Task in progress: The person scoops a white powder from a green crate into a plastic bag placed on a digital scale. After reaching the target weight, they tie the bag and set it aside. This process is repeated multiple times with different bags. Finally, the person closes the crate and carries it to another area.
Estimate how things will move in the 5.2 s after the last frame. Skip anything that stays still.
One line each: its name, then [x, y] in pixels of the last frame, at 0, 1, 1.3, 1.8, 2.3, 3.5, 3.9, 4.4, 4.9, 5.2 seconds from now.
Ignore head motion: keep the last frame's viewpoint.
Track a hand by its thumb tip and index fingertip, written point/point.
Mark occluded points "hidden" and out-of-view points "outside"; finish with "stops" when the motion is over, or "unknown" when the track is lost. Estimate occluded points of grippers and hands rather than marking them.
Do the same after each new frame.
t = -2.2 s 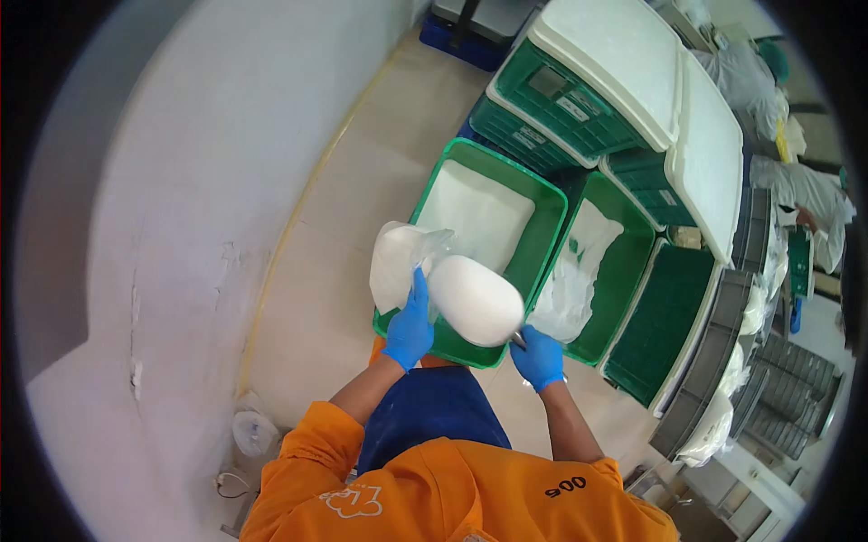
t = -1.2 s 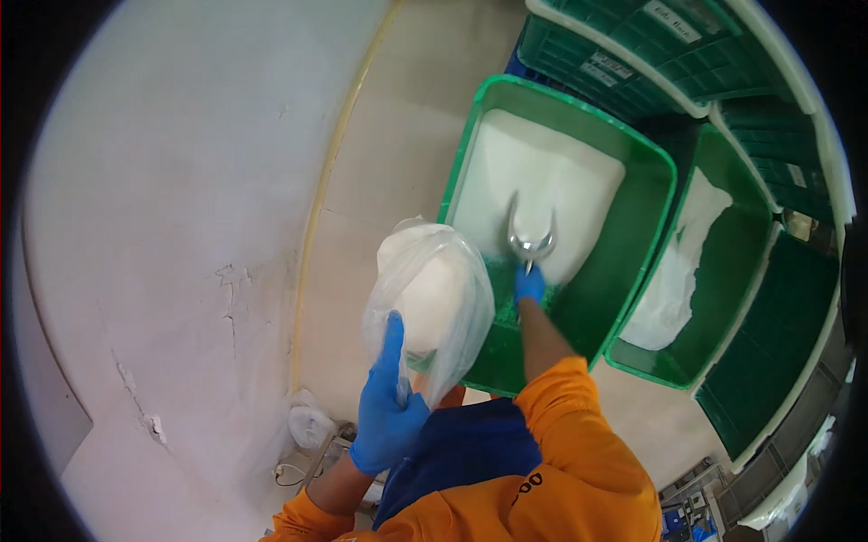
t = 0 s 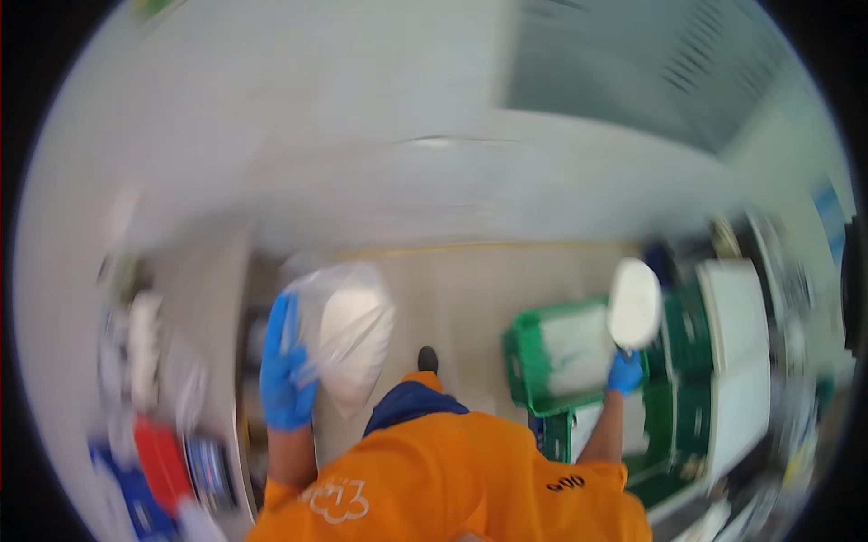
large metal scoop: [633, 308] [201, 377] [142, 449] [89, 457] [193, 357] [547, 349] [587, 351] [584, 367] [498, 278] [271, 304]
clear plastic bag: [345, 332] [147, 453] [155, 465] [145, 450] [144, 459] stops
left hand: [301, 346]/[286, 295] [128, 487]/[107, 469] [149, 500]/[118, 470] [129, 483]/[105, 469] [222, 478]/[211, 454] [504, 330]/[497, 324] [454, 352]/[446, 352] [417, 384]/[416, 378] [290, 450]/[293, 448] [199, 458]/[188, 454]
right hand: [622, 353]/[627, 352] [230, 396]/[229, 380] [149, 430]/[149, 418] [74, 438]/[68, 426] [222, 384]/[212, 369] [530, 352]/[527, 356] [567, 364]/[564, 369] [568, 398]/[570, 402] [513, 332]/[519, 328] [312, 328]/[313, 317]

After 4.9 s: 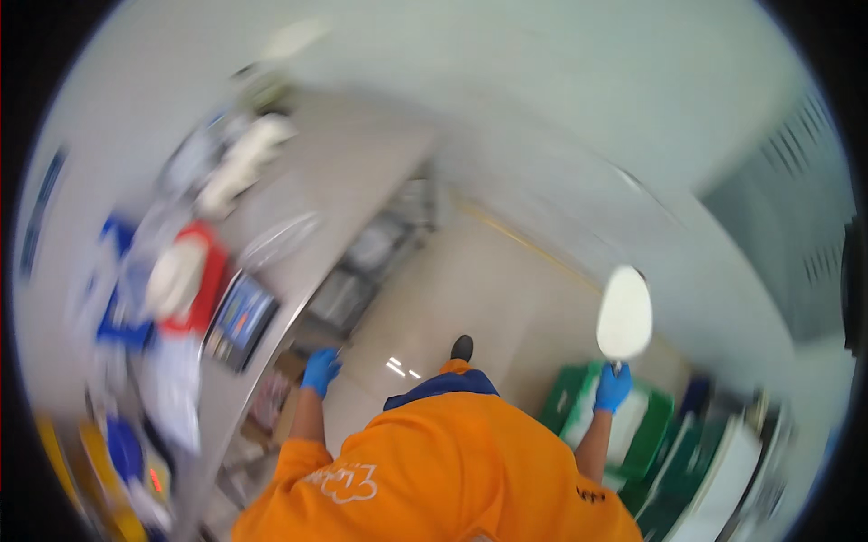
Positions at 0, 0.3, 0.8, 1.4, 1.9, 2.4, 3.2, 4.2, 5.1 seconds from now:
large metal scoop: [624, 316] [439, 213] [164, 250] [160, 220] [177, 205] [164, 215] [171, 202] [167, 214] [179, 206]
left hand: [334, 352]/[337, 351] [250, 313]/[236, 301] [150, 299]/[127, 286] [136, 306]/[120, 301] [117, 331]/[113, 327] [123, 331]/[119, 327] [129, 350]/[125, 347] [134, 360]/[131, 355] [158, 355]/[159, 350]
right hand: [610, 365]/[613, 365] [472, 260]/[475, 250] [191, 210]/[193, 199] [178, 175]/[185, 162] [202, 178]/[215, 168] [186, 175]/[196, 158] [194, 171]/[208, 159] [196, 180]/[207, 172] [217, 182]/[229, 174]

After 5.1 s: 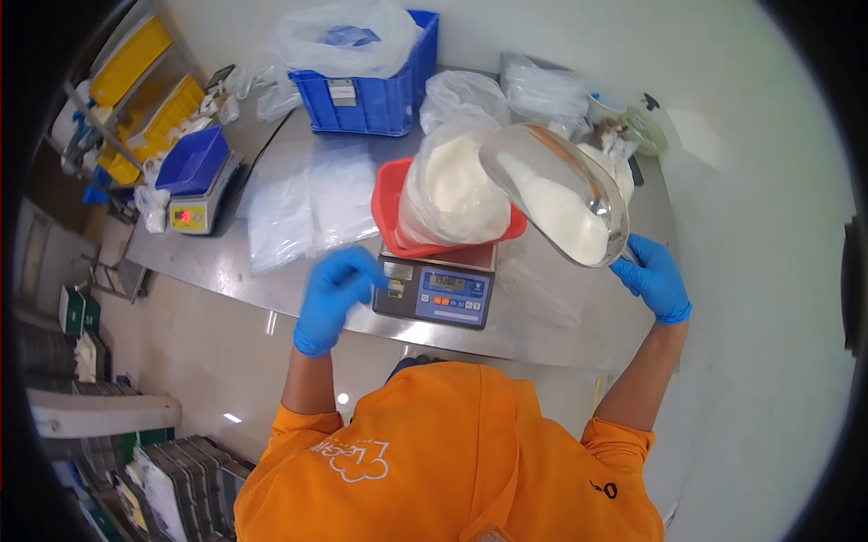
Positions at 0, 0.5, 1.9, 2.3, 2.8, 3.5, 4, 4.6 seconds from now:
large metal scoop: [559, 194] [556, 398] outside [440, 532] hidden hidden hidden hidden
clear plastic bag: [454, 187] [454, 187] [454, 187] [454, 187] [454, 187] [457, 185] [680, 213] [720, 333]
left hand: [374, 277]/[381, 274] [498, 403]/[500, 397] [508, 418]/[503, 410] [529, 466]/[527, 460] [546, 471]/[560, 454] [435, 178]/[429, 175] [818, 183]/[814, 182] [719, 313]/[720, 308]
right hand: [614, 263]/[621, 266] [530, 441]/[537, 439] [444, 535]/[441, 533] [426, 536]/[422, 533] [486, 510]/[485, 510] [474, 141]/[471, 144] [754, 124]/[751, 119] [756, 279]/[760, 273]

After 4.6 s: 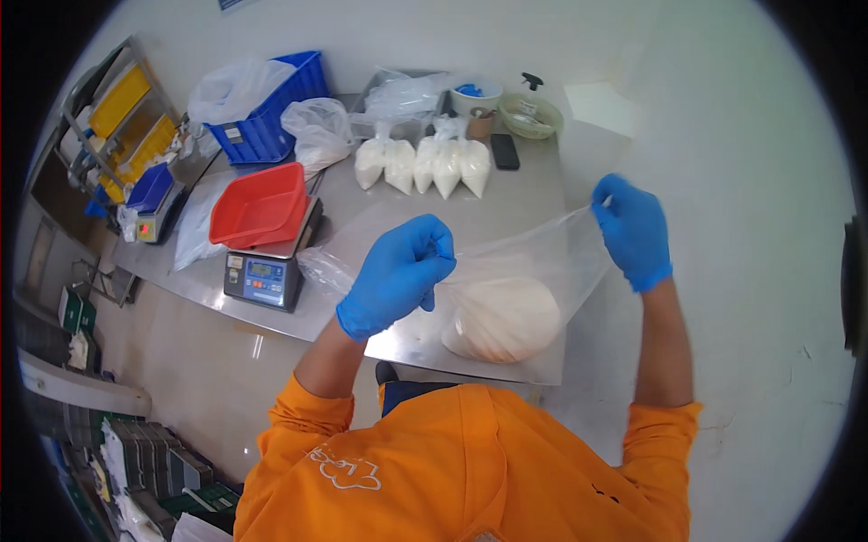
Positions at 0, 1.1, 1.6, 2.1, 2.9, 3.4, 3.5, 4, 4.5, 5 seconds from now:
clear plastic bag: [505, 305] [509, 308] [541, 297] [535, 304] [524, 304] [524, 297] [539, 270] [559, 279] [549, 273] [551, 264]
left hand: [446, 261]/[441, 253] [543, 256]/[541, 254] [539, 291]/[539, 287] [530, 294]/[526, 285] [541, 287]/[543, 281] [480, 249]/[485, 245] [486, 260]/[491, 254] [524, 296]/[521, 294] [531, 301]/[524, 301] [525, 289]/[527, 293]
right hand: [598, 216]/[608, 206] [612, 221]/[615, 198] [562, 238]/[567, 242] [566, 318]/[570, 328] [491, 277]/[496, 268] [488, 247]/[493, 247] [489, 264]/[492, 263] [525, 305]/[539, 285] [533, 304]/[545, 289] [530, 305]/[533, 300]

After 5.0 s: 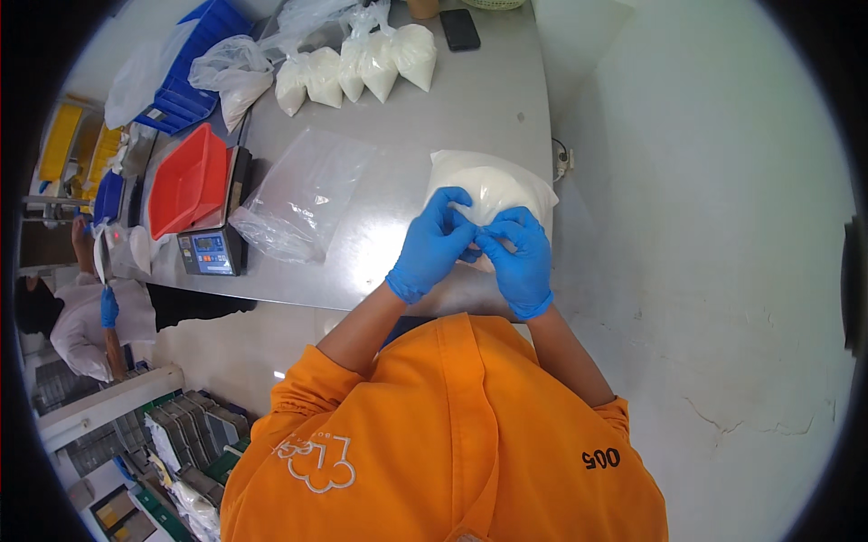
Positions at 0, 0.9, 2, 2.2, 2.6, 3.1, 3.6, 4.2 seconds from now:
clear plastic bag: [491, 201] [456, 213] [482, 65] [469, 80] hidden hidden hidden hidden
clear plastic bag: [305, 196] [305, 196] [305, 196] [305, 196] [295, 233] [382, 540] [423, 541] [452, 459]
left hand: [475, 221]/[481, 224] [510, 132]/[516, 143] [366, 335]/[363, 323] [364, 371]/[363, 360] [350, 463]/[339, 457] [403, 537]/[398, 534] outside [432, 482]/[456, 473]
right hand: [485, 241]/[489, 234] [517, 194]/[520, 166] [460, 63]/[478, 36] [326, 218]/[321, 193] [298, 263]/[305, 256] outside [411, 525]/[412, 523] [362, 459]/[358, 454]

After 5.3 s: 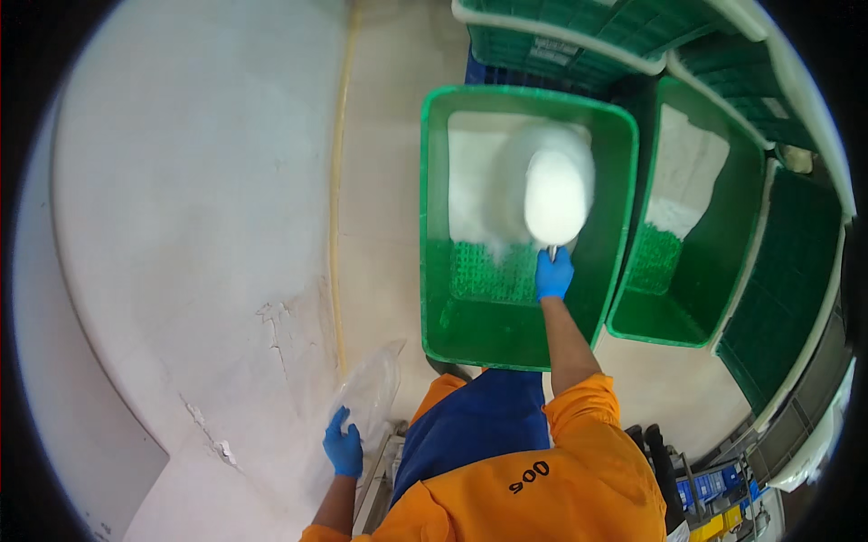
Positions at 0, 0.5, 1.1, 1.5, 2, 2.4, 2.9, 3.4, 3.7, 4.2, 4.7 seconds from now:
large metal scoop: [555, 199] [540, 283] [475, 410] [536, 215] [491, 185] [514, 174] [575, 264] [459, 417] [552, 294] [499, 259] [542, 159]
clear plastic bag: [361, 411] [375, 237] [404, 342] [340, 345] [336, 387] [372, 398] [426, 330] [380, 351] [380, 328] [402, 306] [396, 338]
left hand: [355, 431]/[345, 411] [394, 290]/[363, 227] [401, 391]/[365, 321] [325, 422]/[285, 363] [327, 432]/[290, 394] [342, 471]/[307, 409] [400, 380]/[376, 317] [402, 399]/[362, 332] [379, 389]/[340, 325] [409, 390]/[369, 336] [410, 419]/[386, 366]
right hand: [546, 251]/[551, 253] [565, 347]/[575, 340] [583, 481]/[589, 459] [553, 281]/[561, 276] [475, 213]/[485, 216] [510, 228]/[519, 226] [603, 329]/[613, 319] [541, 467]/[552, 461] [631, 385]/[646, 358] [485, 289]/[491, 294] [532, 207]/[539, 211]

